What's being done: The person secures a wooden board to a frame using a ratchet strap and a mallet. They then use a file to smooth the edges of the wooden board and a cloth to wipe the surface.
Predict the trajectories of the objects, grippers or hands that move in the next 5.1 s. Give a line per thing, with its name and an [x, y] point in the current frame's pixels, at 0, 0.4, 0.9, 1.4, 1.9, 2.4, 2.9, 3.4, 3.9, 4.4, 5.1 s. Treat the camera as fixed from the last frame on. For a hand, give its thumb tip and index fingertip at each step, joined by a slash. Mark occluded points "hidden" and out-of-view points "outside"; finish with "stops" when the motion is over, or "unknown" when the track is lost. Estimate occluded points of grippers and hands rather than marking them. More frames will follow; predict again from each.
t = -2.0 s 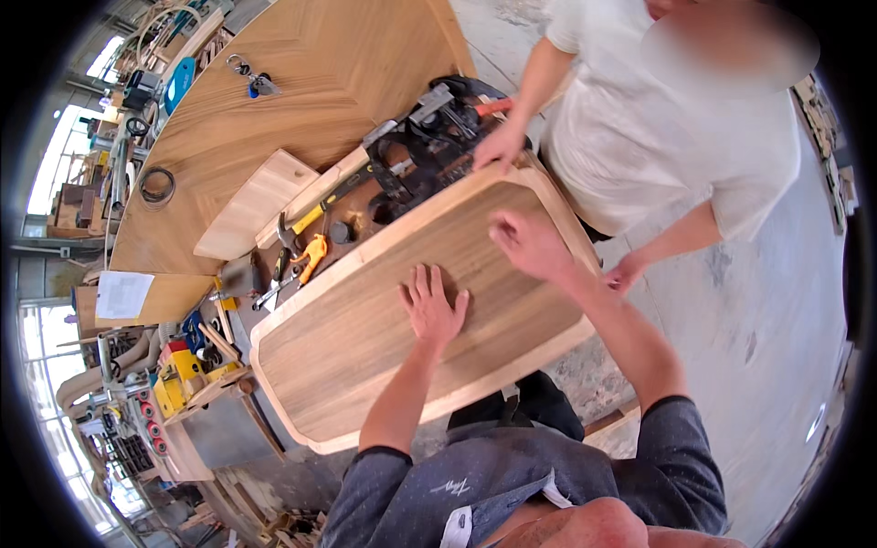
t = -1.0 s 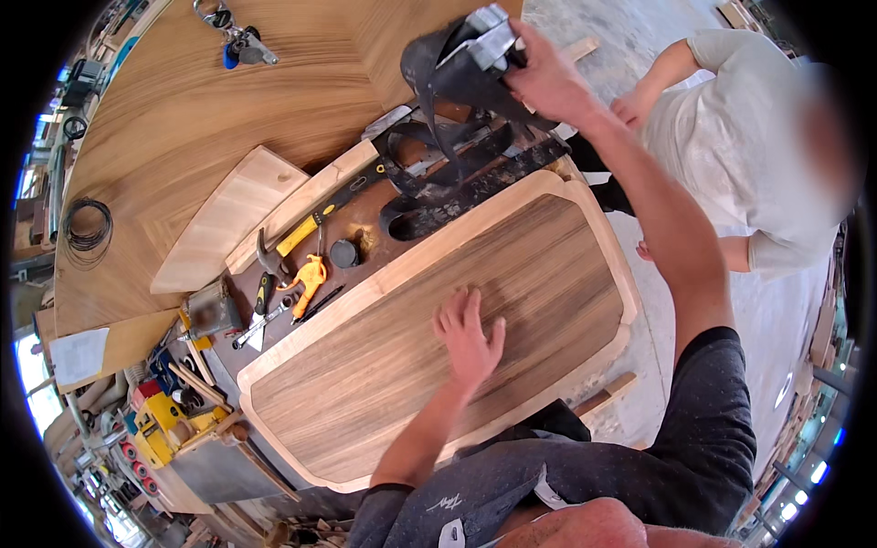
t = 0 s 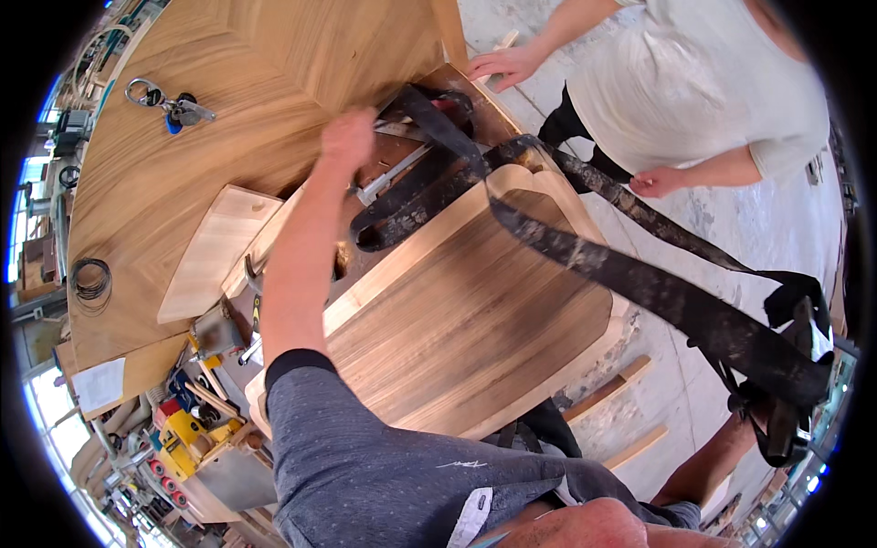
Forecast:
black ratchet strap with metal crank clamp: [792, 370] [786, 458] hidden outside outside outside outside outside [654, 547] outside outside
left hand: [367, 125]/[369, 120] [519, 252]/[537, 164] [696, 311]/[715, 304] [679, 498]/[728, 463] [653, 539]/[693, 508] outside/[651, 545] [619, 547]/[627, 529] [642, 538]/[659, 507] [639, 516]/[657, 485] [650, 424]/[683, 427] [618, 481]/[632, 506]
right hand: [762, 330]/[765, 316] [790, 418]/[793, 404] unknown

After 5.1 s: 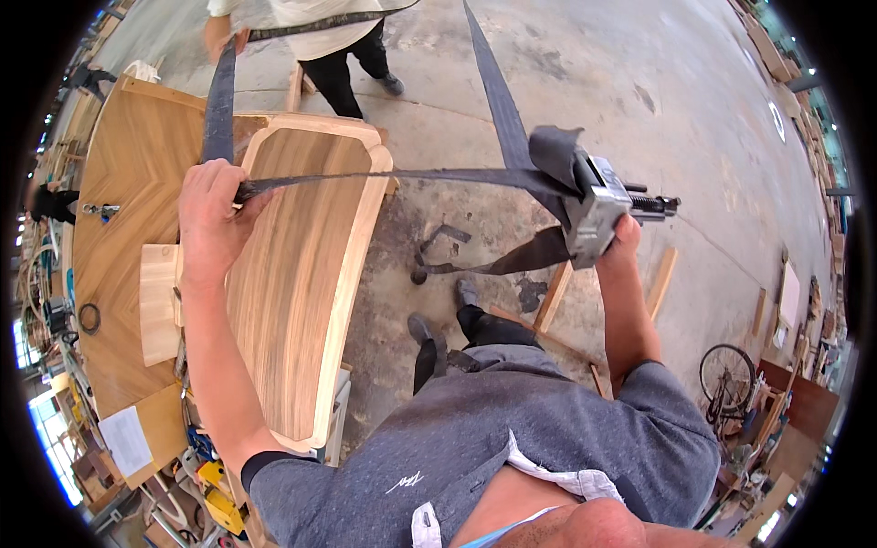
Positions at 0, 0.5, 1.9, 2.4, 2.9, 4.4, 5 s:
black ratchet strap with metal crank clamp: [598, 205] [622, 232] hidden hidden [326, 58] [478, 151] [433, 247]
left hand: [267, 192]/[243, 185] [197, 340]/[178, 343] unknown
right hand: [630, 218]/[590, 177] [639, 275]/[596, 162] unknown

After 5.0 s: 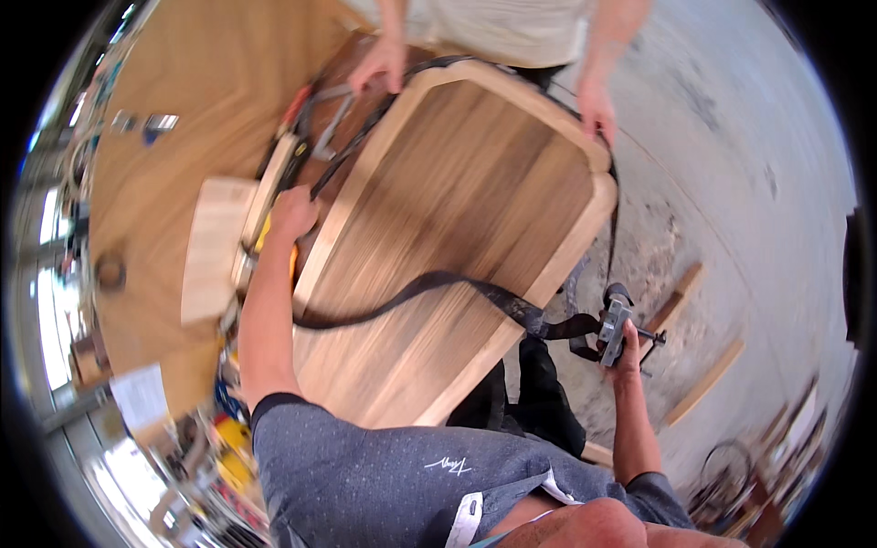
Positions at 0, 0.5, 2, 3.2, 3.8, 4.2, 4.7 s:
black ratchet strap with metal crank clamp: [615, 329] [600, 357] [564, 354] [573, 328] [556, 348] [547, 355] [602, 299]
left hand: [313, 200]/[309, 196] [252, 376]/[251, 370] [348, 442]/[344, 436] [404, 453]/[396, 445] [359, 448]/[345, 446] [308, 417]/[296, 411] [303, 377]/[281, 365]
right hand: [629, 320]/[612, 310] [651, 296]/[635, 286] [646, 269]/[623, 251] [633, 256]/[604, 236] [636, 256]/[613, 239] [635, 270]/[612, 253] [621, 289]/[598, 274]

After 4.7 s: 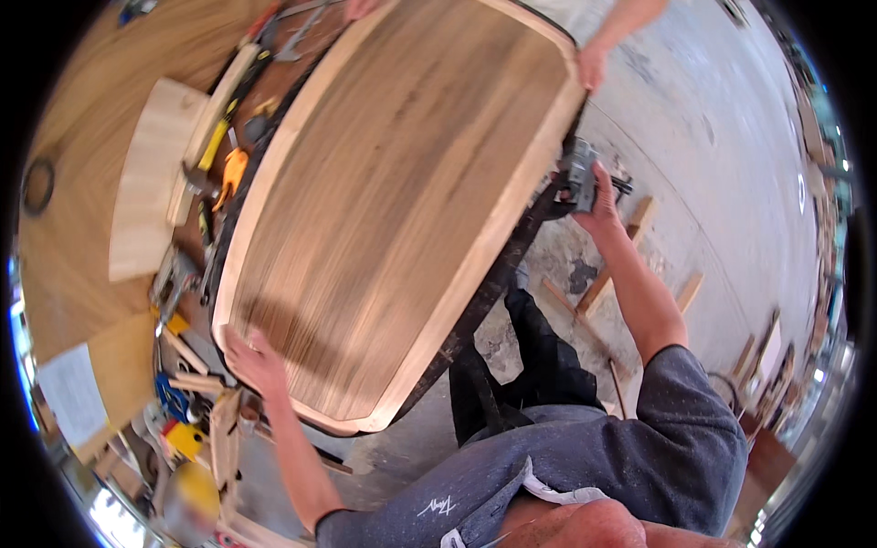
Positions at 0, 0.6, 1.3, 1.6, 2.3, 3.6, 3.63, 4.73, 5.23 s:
black ratchet strap with metal crank clamp: [580, 178] [582, 178] [551, 171] [549, 173] [547, 171] [547, 169] [548, 171] [526, 211] [548, 180]
left hand: [254, 330]/[226, 322] [553, 261]/[524, 234] [520, 235]/[509, 209] [523, 232]/[517, 216] [518, 211]/[511, 228] [536, 212]/[524, 217] [538, 212]/[527, 216] [583, 264]/[547, 242] [574, 201]/[568, 218]
right hand: [598, 161]/[569, 156] [586, 170]/[555, 168] [556, 167]/[535, 166] [548, 170]/[535, 168] [544, 171]/[529, 170] [595, 223]/[591, 218] [597, 208]/[591, 203] [532, 242]/[530, 243] [591, 253]/[589, 256]

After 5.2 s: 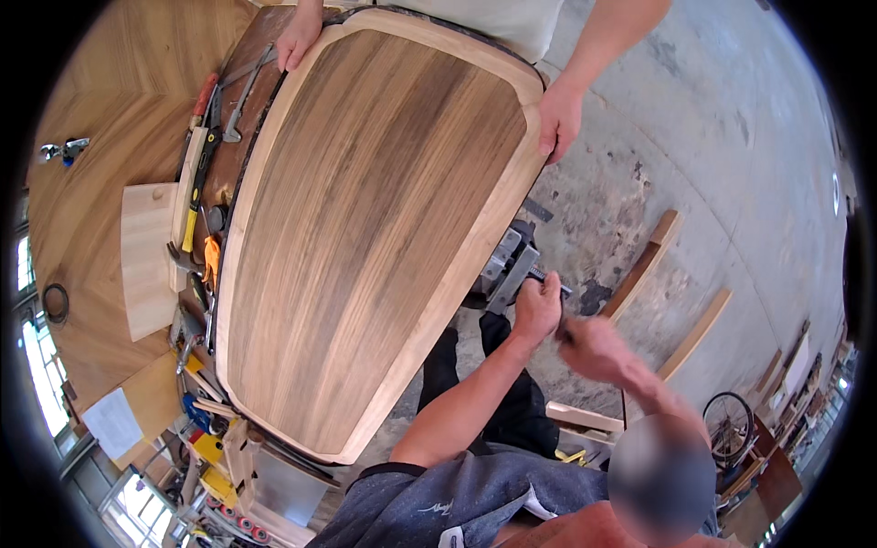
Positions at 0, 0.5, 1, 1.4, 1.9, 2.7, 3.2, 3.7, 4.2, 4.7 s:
black ratchet strap with metal crank clamp: [508, 269] [498, 274] [504, 265] [510, 270] [503, 284] [505, 299] [513, 256] [516, 273] stops
wooden-handled mallet: [285, 456] [285, 456] [285, 456] [285, 456] [285, 456] [285, 456] [285, 456] [279, 447] [290, 440] [302, 444]
left hand: [555, 272]/[548, 286] [538, 282]/[536, 284] [546, 267]/[544, 284] [549, 268]/[548, 286] [538, 285]/[535, 276] [505, 296]/[512, 281] [517, 288]/[517, 282] [306, 461]/[303, 473] [308, 446]/[310, 440] [321, 450]/[322, 445]
right hand: [562, 338]/[563, 335] [517, 305]/[511, 300] [587, 308]/[582, 307] [594, 262]/[588, 256] [572, 269]/[565, 263] [513, 298]/[508, 308] [544, 240]/[534, 243] [439, 279]/[440, 264] [343, 331]/[312, 307] [341, 324]/[310, 302]

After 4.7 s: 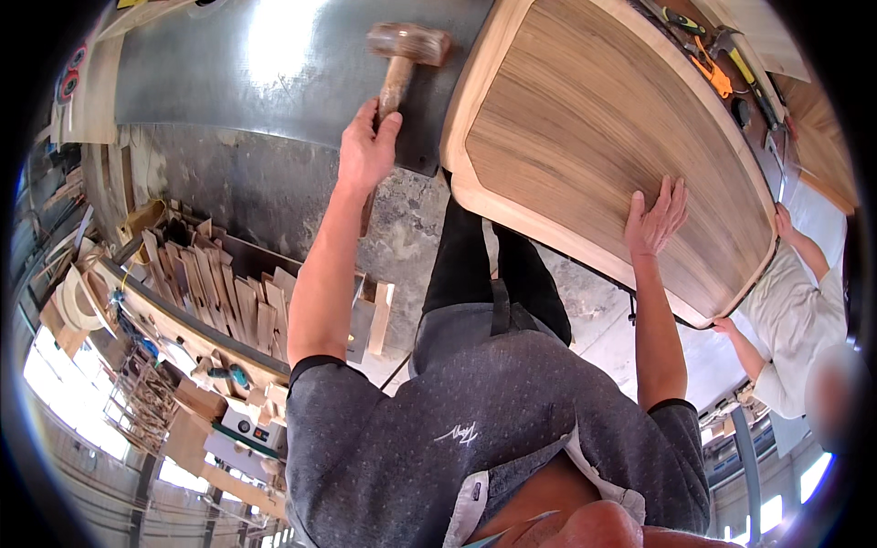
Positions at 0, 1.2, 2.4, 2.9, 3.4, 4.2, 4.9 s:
wooden-handled mallet: [396, 82] [343, 131] [586, 152] [700, 292] [673, 359] [678, 344] [694, 342]
left hand: [394, 118]/[382, 107] [369, 167]/[360, 156] [556, 199]/[550, 172] [669, 264]/[679, 243] [702, 251]/[729, 225] [699, 252]/[730, 226] [696, 254]/[723, 227]
right hand: [636, 193]/[667, 177] [636, 192]/[667, 175] [625, 204]/[654, 188] [679, 290]/[676, 284] [665, 350]/[660, 346] [667, 334]/[662, 334] [675, 336]/[675, 333]

